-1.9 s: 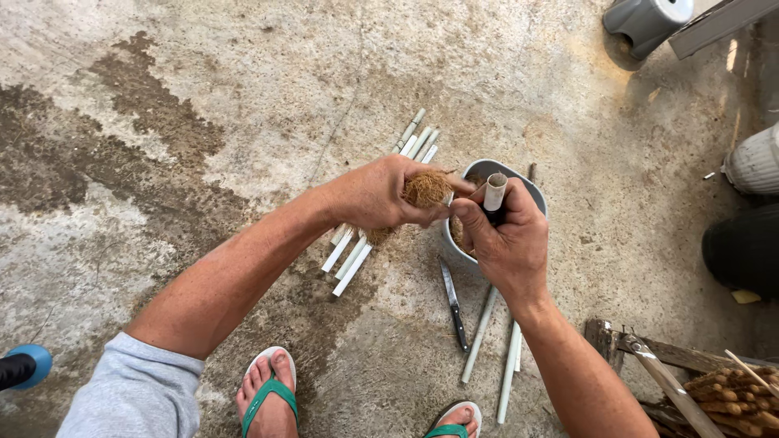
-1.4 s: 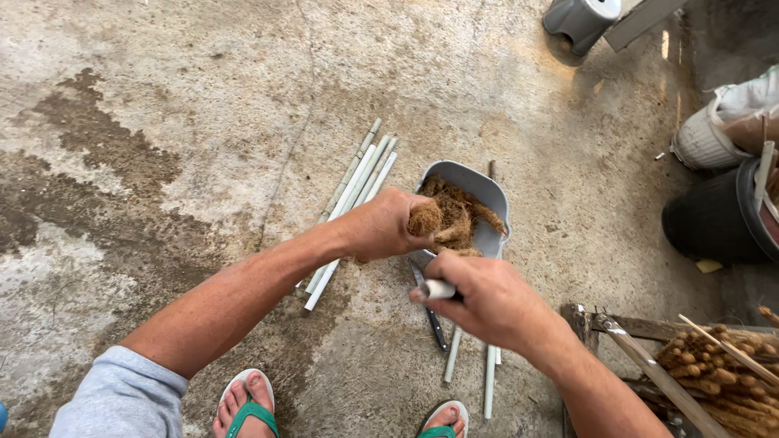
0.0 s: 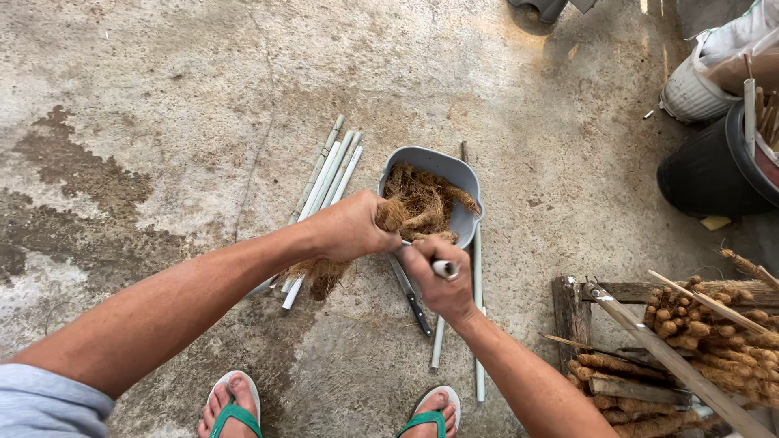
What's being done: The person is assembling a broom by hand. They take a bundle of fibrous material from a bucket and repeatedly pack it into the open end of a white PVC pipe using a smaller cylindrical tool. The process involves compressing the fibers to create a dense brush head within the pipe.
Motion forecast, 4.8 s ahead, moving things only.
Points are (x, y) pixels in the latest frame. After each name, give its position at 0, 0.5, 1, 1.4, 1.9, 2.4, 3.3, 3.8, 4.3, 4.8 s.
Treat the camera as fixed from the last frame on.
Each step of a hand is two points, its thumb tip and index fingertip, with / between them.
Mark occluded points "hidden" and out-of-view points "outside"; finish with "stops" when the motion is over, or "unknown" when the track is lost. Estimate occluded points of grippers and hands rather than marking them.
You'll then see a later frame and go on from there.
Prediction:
long PVC pipe wrapped with brown fiber: (329, 268) (289, 256) (250, 233) (229, 216) (253, 219) (278, 212) (359, 217) (242, 223) (224, 210) (220, 200)
short white tube spool with black thread: (443, 269) (401, 310) (388, 333) (398, 325) (470, 247) (484, 210) (448, 253) (401, 309) (398, 339) (457, 272)
left hand: (398, 244)/(392, 249) (366, 213)/(362, 218) (343, 212)/(347, 218) (332, 203)/(335, 216) (358, 239)/(359, 255) (389, 269)/(384, 269) (394, 207)/(386, 215) (332, 187)/(331, 199) (323, 184)/(328, 193) (340, 221)/(342, 230)
right hand: (406, 252)/(420, 271) (376, 302)/(407, 311) (370, 314)/(392, 329) (375, 308)/(399, 321) (436, 223)/(461, 236) (447, 209)/(476, 216) (421, 247)/(433, 267) (377, 296)/(401, 307) (380, 324)/(403, 323) (435, 234)/(456, 263)

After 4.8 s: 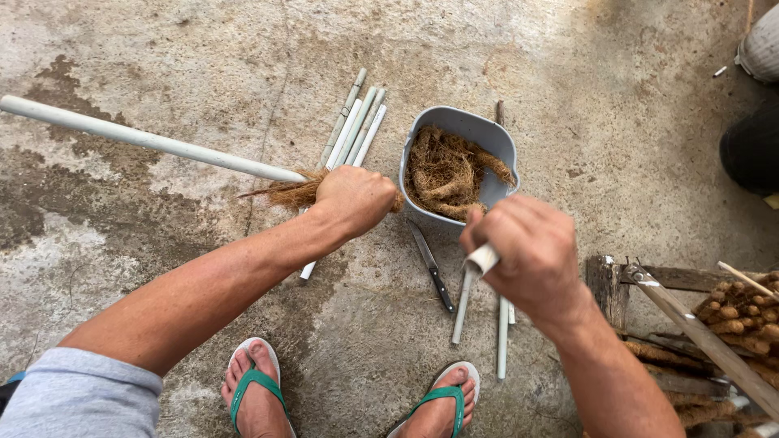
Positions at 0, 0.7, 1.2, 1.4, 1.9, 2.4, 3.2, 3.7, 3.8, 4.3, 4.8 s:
long PVC pipe wrapped with brown fiber: (231, 162) (287, 173) (293, 171) (284, 175) (257, 181) (245, 169) (287, 185) (287, 191) (282, 192) (250, 190) (253, 189)
short white tube spool with black thread: (487, 257) (525, 158) (483, 206) (457, 228) (423, 267) (415, 285) (504, 186) (459, 223) (444, 242) (401, 315) (448, 281)
left hand: (359, 187)/(360, 197) (418, 248)/(409, 248) (425, 237)/(413, 239) (427, 197)/(408, 206) (373, 158)/(367, 168) (373, 159)/(371, 170) (424, 229)/(416, 234) (398, 173)/(394, 189) (395, 177)/(391, 180) (358, 159)/(359, 168) (391, 197)/(387, 207)
right hand: (465, 212)/(486, 246) (494, 154)/(511, 174) (454, 214)/(471, 226) (429, 238)/(453, 246) (397, 254)/(420, 271) (401, 276)/(416, 274) (463, 180)/(495, 187) (436, 215)/(441, 237) (421, 233)/(427, 251) (399, 301)/(407, 297) (426, 226)/(460, 247)

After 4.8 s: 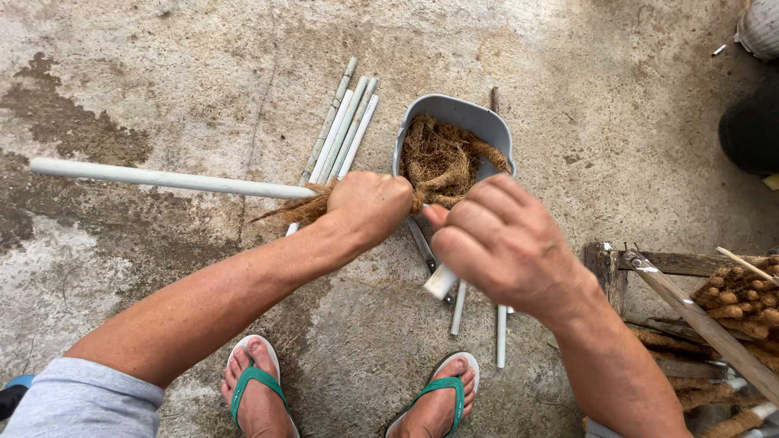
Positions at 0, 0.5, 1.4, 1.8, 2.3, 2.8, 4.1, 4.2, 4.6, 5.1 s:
long PVC pipe wrapped with brown fiber: (246, 187) (280, 192) (291, 190) (277, 189) (252, 187) (231, 184) (293, 200) (303, 210) (384, 214) (334, 212)
short white tube spool with black thread: (444, 279) (508, 168) (478, 192) (428, 258) (406, 289) (417, 290) (466, 200) (471, 205) (481, 249) (493, 185)
left hand: (387, 192)/(383, 202) (417, 223)/(410, 229) (425, 186)/(414, 202) (387, 155)/(389, 162) (361, 156)/(363, 163) (364, 177)/(364, 186) (413, 209)/(407, 212) (419, 202)/(405, 211) (436, 183)/(432, 188) (442, 183)/(431, 173)
right hand: (420, 223)/(456, 244) (466, 148)/(498, 165) (446, 191)/(469, 209) (405, 240)/(424, 264) (388, 276)/(407, 278) (411, 252)/(430, 262) (432, 203)/(452, 218) (436, 204)/(457, 223) (450, 200)/(457, 230) (436, 184)/(440, 145)

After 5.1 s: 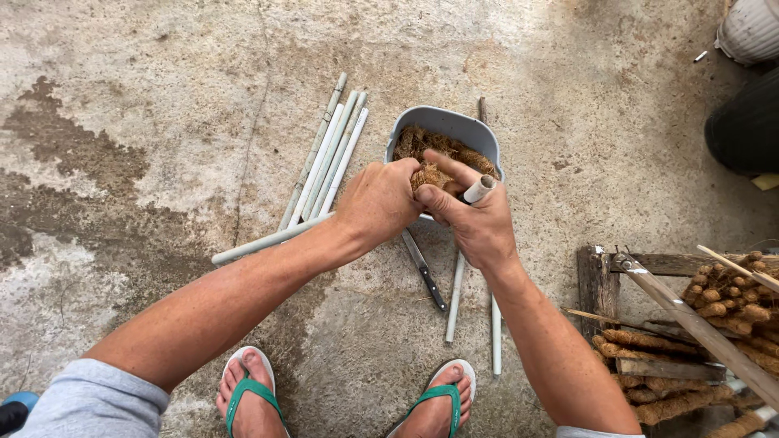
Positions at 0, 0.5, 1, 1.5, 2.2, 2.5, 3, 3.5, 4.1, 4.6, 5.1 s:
long PVC pipe wrapped with brown fiber: (326, 221) (436, 207) (426, 169) (423, 176) (440, 186) (449, 183) (408, 203) (282, 234) (286, 231) (323, 236) (315, 234)
short white tube spool with black thread: (477, 191) (477, 221) (466, 185) (462, 193) (495, 197) (552, 227) (461, 266) (407, 304) (442, 293) (539, 168) (485, 217)
left hand: (429, 191)/(419, 182) (457, 226)/(448, 203) (462, 192)/(451, 164) (452, 209)/(440, 180) (462, 212)/(455, 190) (475, 207)/(469, 180) (415, 215)/(417, 219) (360, 212)/(355, 209) (374, 230)/(367, 231) (415, 252)/(407, 256) (417, 223)/(403, 232)
right hand: (422, 192)/(427, 155) (430, 225)/(441, 193) (414, 191)/(428, 154) (410, 199)/(421, 163) (440, 194)/(456, 157) (497, 200)/(500, 219) (436, 240)/(460, 257) (408, 299)/(413, 296) (430, 258)/(439, 271) (488, 174)/(516, 190) (461, 224)/(475, 226)

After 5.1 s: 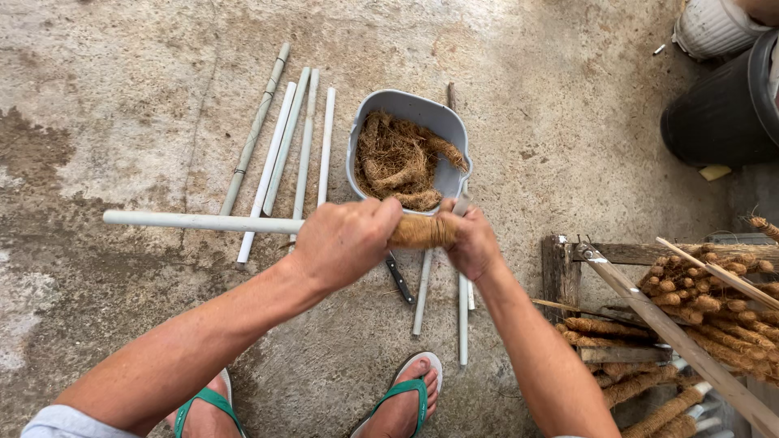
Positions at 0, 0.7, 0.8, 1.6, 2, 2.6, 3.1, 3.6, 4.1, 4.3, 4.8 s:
long PVC pipe wrapped with brown fiber: (282, 226) (266, 220) (262, 220) (308, 233) (334, 232) (386, 209) (386, 202) (371, 232) (389, 226) (374, 238) (373, 236)
short white tube spool with black thread: (460, 211) (417, 292) (428, 291) (492, 196) (461, 226) (462, 264) (457, 214) (454, 226) stops
left hand: (393, 216)/(377, 225) (353, 196)/(354, 203) (361, 206)/(358, 213) (399, 238)/(391, 243) (406, 216)/(401, 202) (420, 205)/(405, 192) (410, 214)/(396, 200) (395, 228)/(418, 170) (378, 217)/(411, 175) (384, 219)/(408, 192) (379, 212)/(403, 195)
right hand: (436, 217)/(450, 219) (408, 283)/(419, 282) (416, 266)/(430, 271) (448, 212)/(482, 216) (432, 220)/(446, 236) (417, 228)/(442, 249) (398, 215)/(396, 180) (399, 220)/(400, 194) (402, 222)/(404, 180) (401, 224)/(401, 189) (398, 227)/(398, 189)

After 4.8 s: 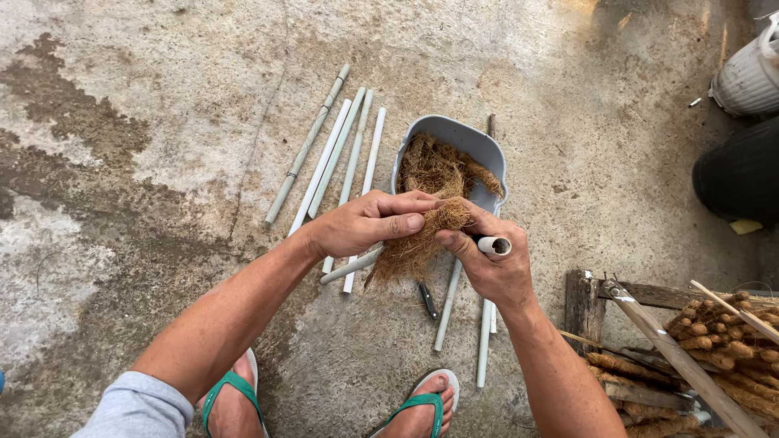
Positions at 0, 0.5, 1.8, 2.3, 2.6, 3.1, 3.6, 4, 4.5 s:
long PVC pipe wrapped with brown fiber: (410, 246) (394, 247) (398, 173) (391, 169) (399, 178) (352, 228) (325, 231) stops
short white tube spool with black thread: (492, 246) (481, 251) (469, 183) (453, 181) (491, 217) (452, 285) (444, 315) (476, 281) (494, 296)
left hand: (418, 224)/(439, 211) (439, 265)/(437, 223) (425, 190)/(418, 188) (417, 184)/(408, 184) (427, 189)/(417, 190) (428, 225)/(427, 220) (412, 236)/(406, 229) (414, 255)/(410, 252) (415, 248)/(411, 244)
right hand: (437, 238)/(439, 204) (428, 243)/(429, 208) (413, 172)/(413, 143) (401, 169)/(401, 138) (445, 189)/(438, 192) (433, 251)/(452, 266) (433, 296)/(450, 302) (468, 276)/(473, 270) (465, 278)/(490, 286)

